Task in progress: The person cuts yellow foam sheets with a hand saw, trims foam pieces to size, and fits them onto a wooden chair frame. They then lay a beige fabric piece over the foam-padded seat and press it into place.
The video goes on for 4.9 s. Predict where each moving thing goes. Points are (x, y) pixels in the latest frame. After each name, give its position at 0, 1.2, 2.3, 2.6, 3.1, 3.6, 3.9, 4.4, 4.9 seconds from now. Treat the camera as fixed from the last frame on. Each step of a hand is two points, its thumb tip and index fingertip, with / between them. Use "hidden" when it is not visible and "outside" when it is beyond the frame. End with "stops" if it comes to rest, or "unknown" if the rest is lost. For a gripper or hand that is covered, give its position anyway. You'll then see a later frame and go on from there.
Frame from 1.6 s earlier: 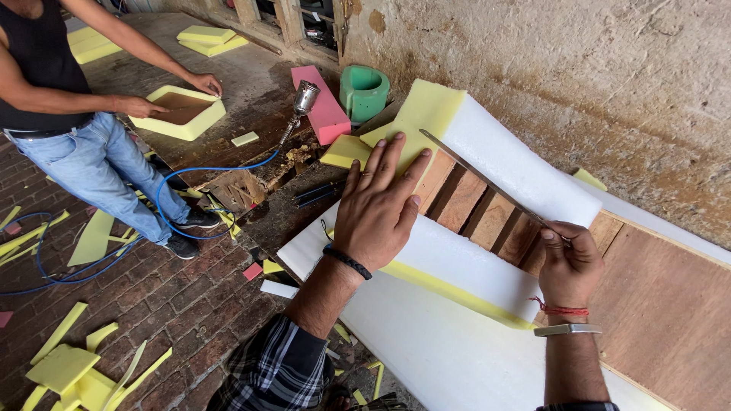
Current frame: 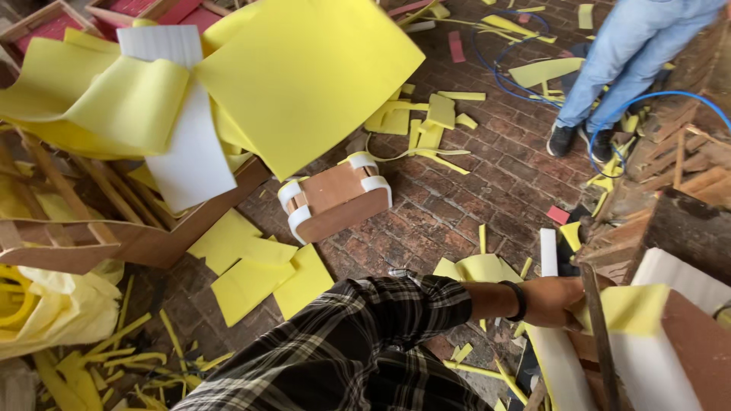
hacksaw blade: (601, 337) outside (536, 376) (516, 253) (479, 211) (492, 150) (551, 163) (573, 144) (631, 179)
foam-padded wooden chair frame: (662, 354) outside stops
left hand: (580, 332)/(609, 292) outside/(517, 384) (435, 312)/(446, 309) (390, 260)/(401, 257) (380, 231)/(390, 230) (398, 192)/(405, 190) (463, 175)/(466, 181) (507, 157)/(515, 160) (545, 159)/(546, 164)
right hand: (628, 381)/(631, 380) outside outside (470, 343)/(484, 330) (460, 292)/(469, 280) (471, 223)/(477, 215) (527, 212)/(524, 210) (541, 187)/(540, 185) (562, 201)/(562, 203)

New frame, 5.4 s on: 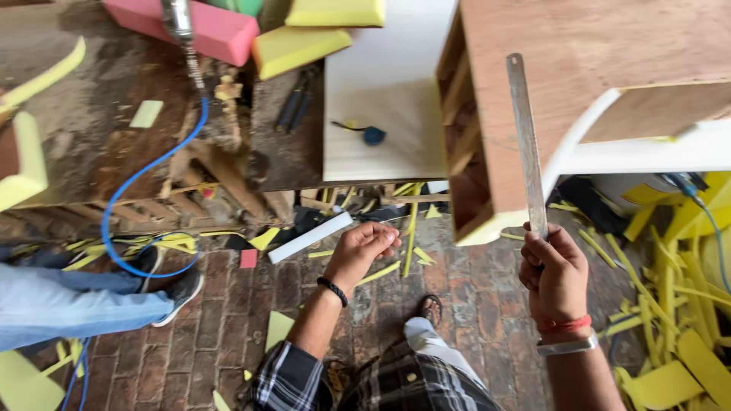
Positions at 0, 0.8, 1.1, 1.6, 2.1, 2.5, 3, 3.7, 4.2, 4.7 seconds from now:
hacksaw blade: (527, 148) (539, 93) (566, 119) (622, 193) (655, 160) (730, 128) outside outside outside outside
foam-padded wooden chair frame: (594, 91) (616, 74) (632, 72) (611, 84) (615, 73) (609, 78) (596, 79) (636, 64) (645, 22) outside
left hand: (388, 234)/(394, 235) (448, 157)/(450, 166) (459, 187)/(450, 198) (527, 144)/(517, 146) (546, 128)/(532, 80) (539, 126)/(520, 83) (532, 124)/(519, 77) (661, 99)/(638, 73) outside outside
right hand: (530, 235)/(528, 230) (517, 176)/(515, 176) (549, 194)/(548, 194) (615, 251)/(602, 249) (657, 213)/(650, 210) (713, 202)/(703, 194) outside (726, 211)/(718, 205) outside/(730, 167) outside

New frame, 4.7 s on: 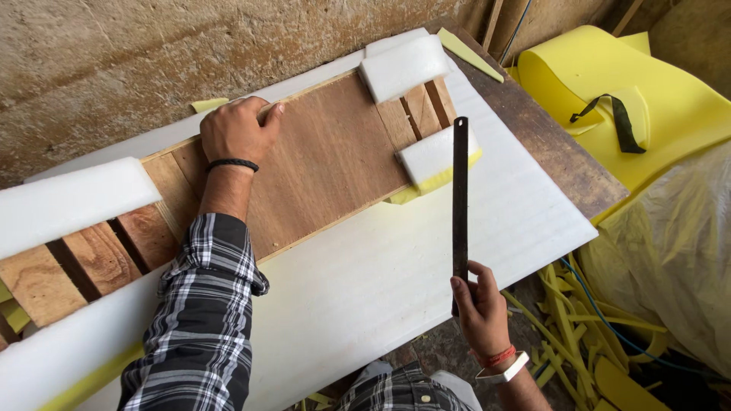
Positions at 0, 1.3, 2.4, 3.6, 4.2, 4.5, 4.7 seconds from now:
hacksaw blade: (460, 211) (413, 145) (380, 105) (375, 97) stops
foam-padded wooden chair frame: (240, 200) (221, 187) stops
left hand: (282, 107)/(263, 114) (333, 86)/(316, 70) (359, 95)/(340, 65) (361, 97)/(343, 66) stops
right hand: (455, 282)/(461, 268) (432, 216)/(433, 200) (405, 177)/(407, 144) (402, 172)/(403, 140) stops

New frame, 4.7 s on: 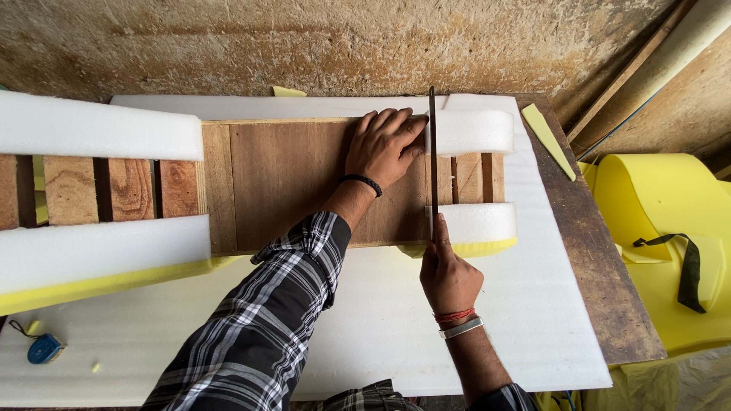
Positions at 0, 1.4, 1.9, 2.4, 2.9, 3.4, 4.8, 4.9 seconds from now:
hacksaw blade: (434, 164) (434, 148) (431, 204) (439, 221) (437, 115) (442, 116) (452, 151) (447, 150)
left hand: (420, 153)/(423, 119) (417, 151)/(419, 124) (414, 147)/(417, 120) (423, 139)/(422, 123) (423, 142)/(421, 126) (430, 150)/(432, 130) (416, 146)/(413, 134) (415, 143)/(413, 132)
right hand: (428, 242)/(442, 212) (431, 237)/(440, 207) (428, 287)/(440, 257) (432, 297)/(447, 269) (432, 203)/(447, 171) (439, 212)/(455, 178) (430, 225)/(455, 193) (429, 223)/(453, 191)

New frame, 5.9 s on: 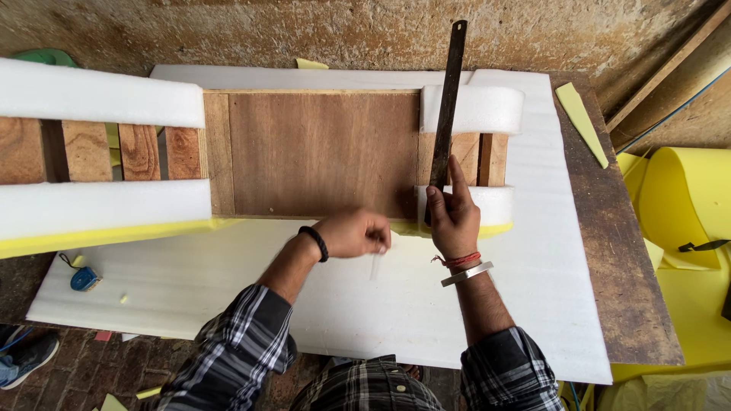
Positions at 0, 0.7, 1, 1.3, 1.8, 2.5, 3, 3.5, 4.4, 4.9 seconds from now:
hacksaw blade: (447, 118) (456, 122) (458, 126) (458, 123) (432, 112) (449, 101) (398, 79) (198, 404) (149, 345) (94, 298)
foam-padded wooden chair frame: (257, 156) (257, 156) (261, 158) (266, 155) (268, 156) (281, 161) (321, 148) (310, 140) stops
thin white foam offcut: (376, 265) (366, 341) stops
thin white foam offcut: hidden hidden (427, 199) (428, 198) (427, 179) (440, 190) (256, 374) hidden hidden hidden
left hand: (384, 244)/(387, 241) (413, 180)/(414, 176) (418, 190)/(417, 179) (422, 187)/(418, 173) (419, 166)/(414, 161) (436, 168)/(424, 166) (265, 361)/(272, 357) outside outside outside/(30, 392)
right hand: (430, 190)/(454, 156) (441, 186)/(459, 156) (444, 188)/(463, 157) (443, 184)/(462, 154) (430, 178)/(445, 144) (443, 173)/(457, 140) (406, 163)/(408, 135) outside (130, 390)/(144, 366) (108, 350)/(124, 333)

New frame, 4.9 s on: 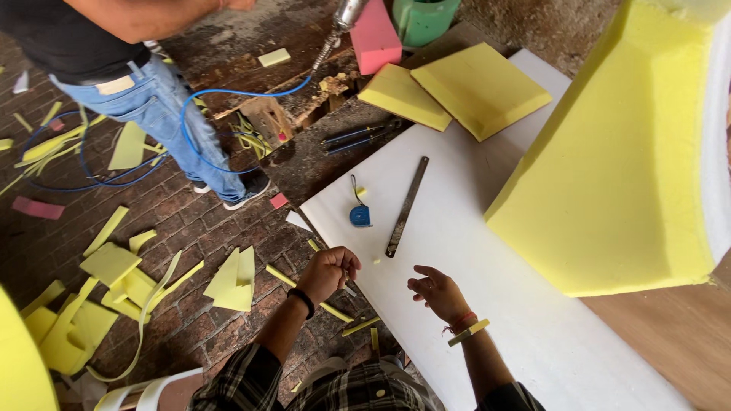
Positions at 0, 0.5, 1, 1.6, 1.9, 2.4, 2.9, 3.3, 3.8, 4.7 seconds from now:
foam-padded wooden chair frame: (640, 205) (640, 205) (640, 205) (640, 205) (640, 205) (640, 205) (614, 222) (621, 247) (643, 286) outside
left hand: (339, 273)/(357, 269) (347, 188)/(342, 164) (311, 127)/(309, 111) (407, 217)/(415, 203) (514, 274)/(519, 260) (670, 335)/(682, 315) outside outside (556, 408)/(554, 337) outside
right hand: (412, 282)/(415, 269) (414, 266)/(418, 257) (404, 261)/(413, 252) (463, 318)/(475, 307) (614, 381)/(621, 369) (709, 397)/(710, 379) outside outside outside outside

